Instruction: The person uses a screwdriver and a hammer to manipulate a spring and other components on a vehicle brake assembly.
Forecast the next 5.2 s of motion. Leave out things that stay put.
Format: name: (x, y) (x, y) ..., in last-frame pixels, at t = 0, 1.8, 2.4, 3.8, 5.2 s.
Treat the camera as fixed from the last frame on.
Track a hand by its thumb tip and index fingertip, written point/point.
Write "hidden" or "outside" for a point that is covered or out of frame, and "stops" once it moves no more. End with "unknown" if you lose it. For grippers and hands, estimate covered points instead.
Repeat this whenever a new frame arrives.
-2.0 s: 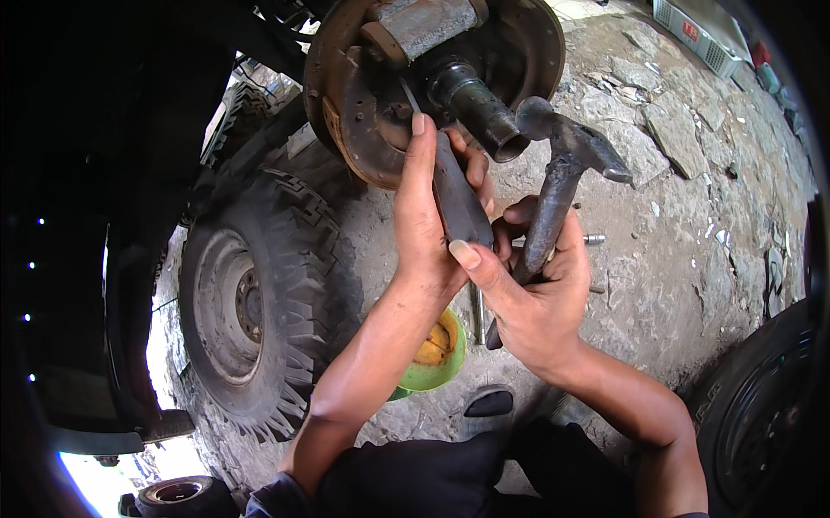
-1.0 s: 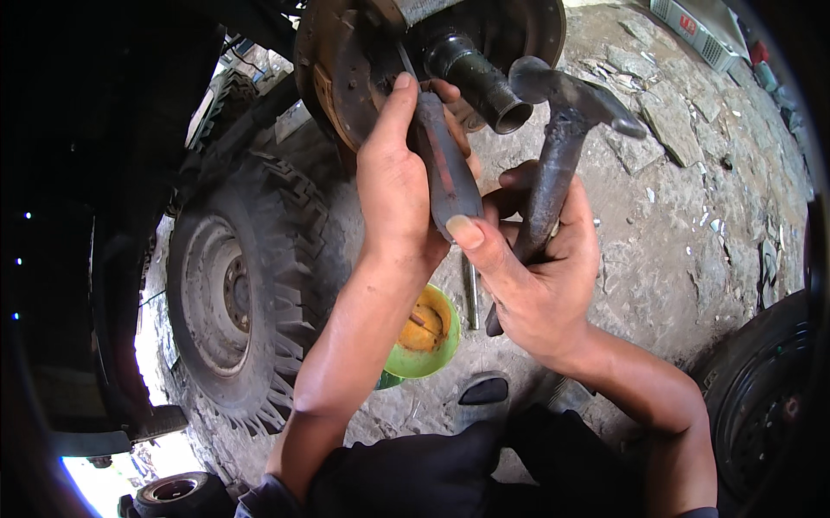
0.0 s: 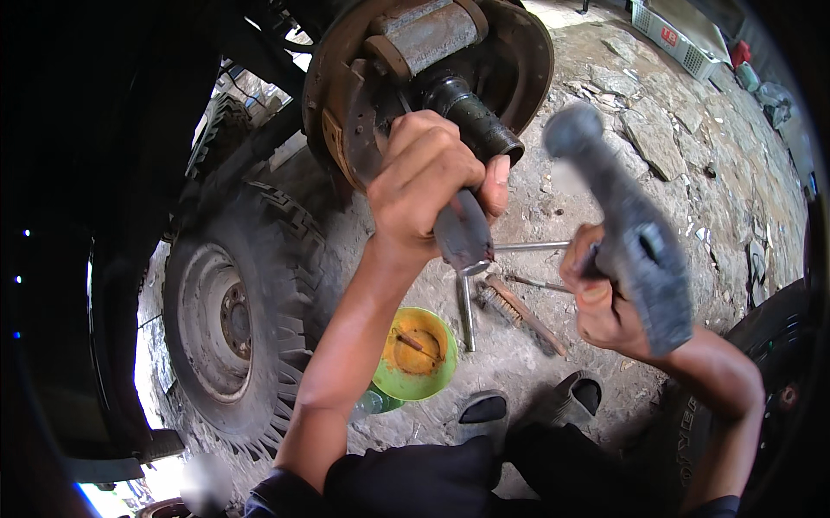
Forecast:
dark-handled screwdriver: (447, 201) (476, 203) (470, 180) (475, 174) (479, 182)
metal hammer: (622, 246) (584, 188) (599, 199) (577, 294) (580, 202)
left hand: (500, 162)/(474, 181) (523, 183)/(499, 186) (508, 162)/(480, 174) (506, 144)/(485, 165) (490, 182)/(491, 171)
right hand: (561, 286)/(575, 256) (510, 262)/(536, 216) (546, 275)/(552, 229) (554, 301)/(551, 292) (508, 260)/(535, 210)

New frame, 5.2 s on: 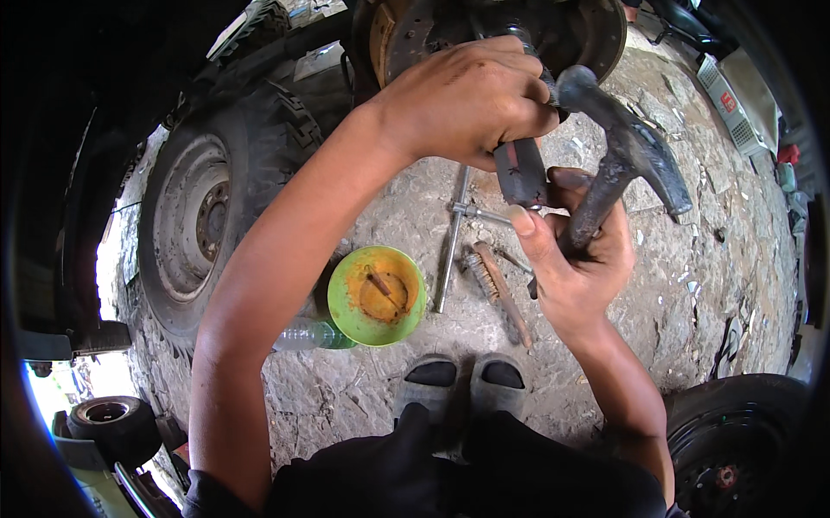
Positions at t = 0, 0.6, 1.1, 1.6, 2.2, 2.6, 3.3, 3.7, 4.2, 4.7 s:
dark-handled screwdriver: (510, 129) (486, 129) (495, 118) (502, 125) (495, 121) (491, 119) (472, 119) (475, 113) (512, 136) (520, 133)
metal hammer: (607, 184) (583, 189) (587, 185) (593, 190) (586, 184) (582, 178) (564, 175) (587, 167) (648, 162) (696, 156)
left hand: (519, 137)/(525, 125) (477, 143)/(504, 124) (463, 119)/(466, 93) (475, 77)/(506, 93) (473, 76)/(498, 93) (471, 73)/(495, 90) (456, 65)/(497, 93) (477, 140)/(464, 64) (571, 129)/(536, 138) (566, 139)/(535, 128)
right hand: (516, 216)/(558, 176) (495, 213)/(516, 184) (506, 207)/(511, 194) (512, 209)/(516, 202) (507, 209)/(510, 200) (505, 202)/(504, 196) (476, 210)/(494, 188) (487, 211)/(527, 180) (611, 205)/(589, 193) (716, 179)/(636, 187)

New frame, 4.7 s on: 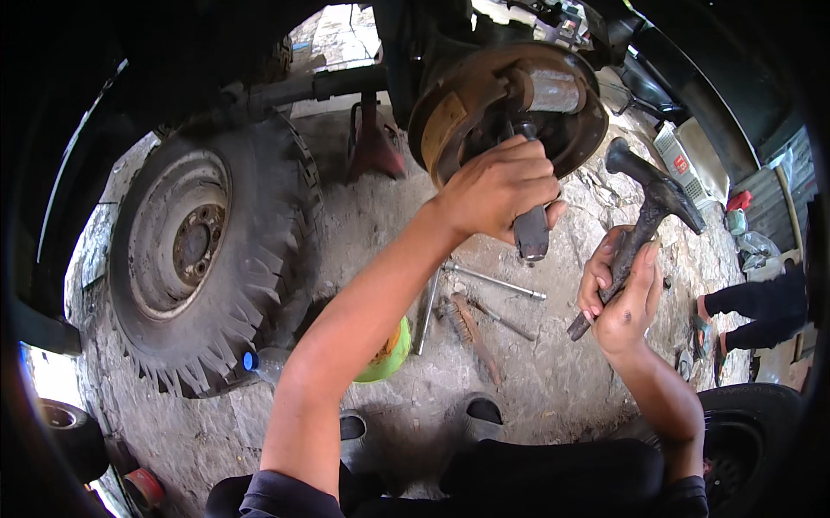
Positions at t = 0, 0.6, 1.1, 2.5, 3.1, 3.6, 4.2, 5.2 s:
dark-handled screwdriver: (525, 207) (519, 203) (516, 196) (517, 197) (526, 201) (519, 198) stops
metal hammer: (645, 225) (624, 263) (609, 297) (589, 309) (595, 319) (572, 339) (541, 312) (568, 319)
left hand: (556, 213)/(538, 205) (542, 202)/(532, 199) (539, 209)/(532, 198) (544, 187)/(530, 195) (544, 217)/(540, 204) (546, 190)/(532, 196) (548, 181)/(531, 190) (550, 172)/(534, 184)
right hand: (656, 238)/(603, 246) (629, 282)/(584, 277) (578, 321)/(568, 290) (550, 333)/(567, 289) (550, 353)/(567, 298) (541, 340)/(562, 313) (536, 323)/(555, 300) (551, 330)/(562, 305)

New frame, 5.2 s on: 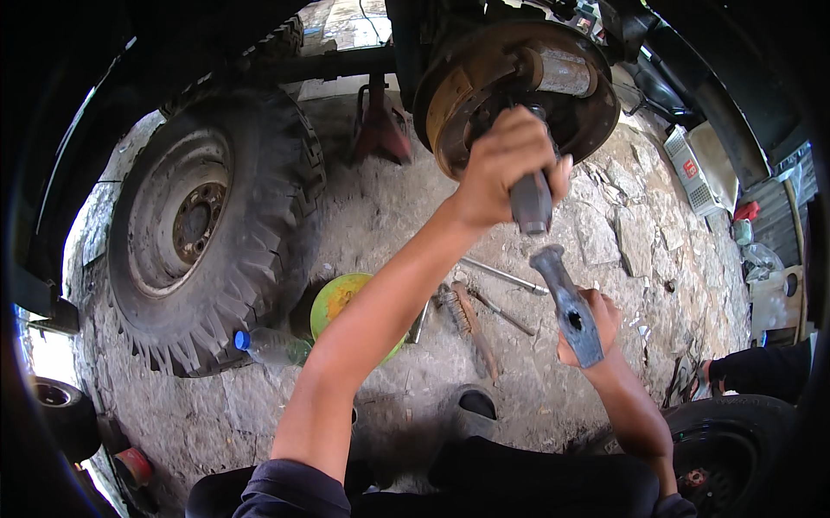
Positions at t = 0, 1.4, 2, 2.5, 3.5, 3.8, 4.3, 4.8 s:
dark-handled screwdriver: (525, 176) (524, 187) (498, 184) (497, 179) (504, 175) (535, 196) (528, 185) (531, 188)
metal hammer: (572, 311) (586, 317) (520, 346) (502, 299) (527, 316) (563, 316) (555, 316) (555, 316)
left hand: (558, 153)/(541, 165) (541, 201)/(536, 188) (531, 197)/(518, 181) (537, 190)/(516, 175) (538, 179)/(522, 170) (536, 210)/(536, 194) (545, 191)/(544, 178) (548, 195)/(544, 181)
right hand: (553, 322)/(566, 296) (551, 340)/(570, 310) (509, 347)/(534, 311) (514, 334)/(554, 296) (528, 330)/(551, 310) (557, 329)/(569, 314) stops

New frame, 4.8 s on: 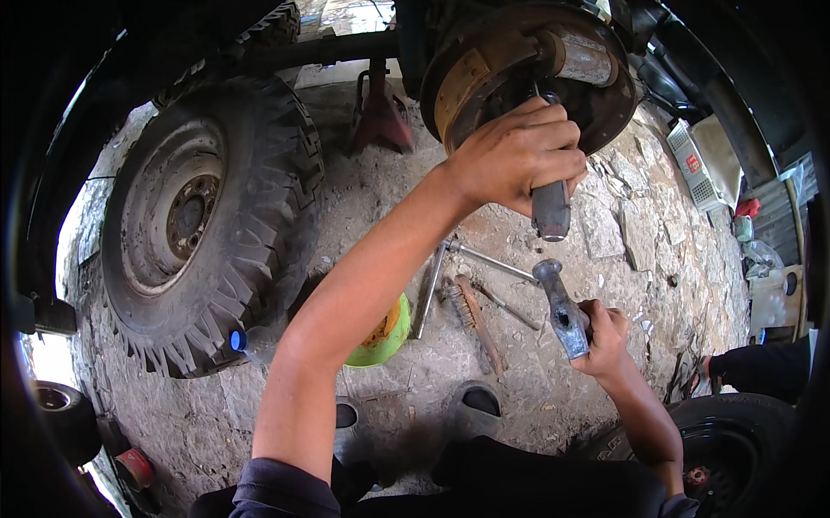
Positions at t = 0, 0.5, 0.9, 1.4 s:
dark-handled screwdriver: (547, 181) (550, 176) (560, 173) (602, 157)
metal hammer: (567, 315) (578, 316) (627, 277) (661, 317)
left hand: (564, 189)/(562, 174) (575, 180)/(566, 169) (590, 164)/(575, 163) (621, 142)/(604, 145)
right hand: (563, 328)/(576, 313) (571, 326)/(581, 313) (596, 299)/(605, 276) (615, 332)/(623, 298)

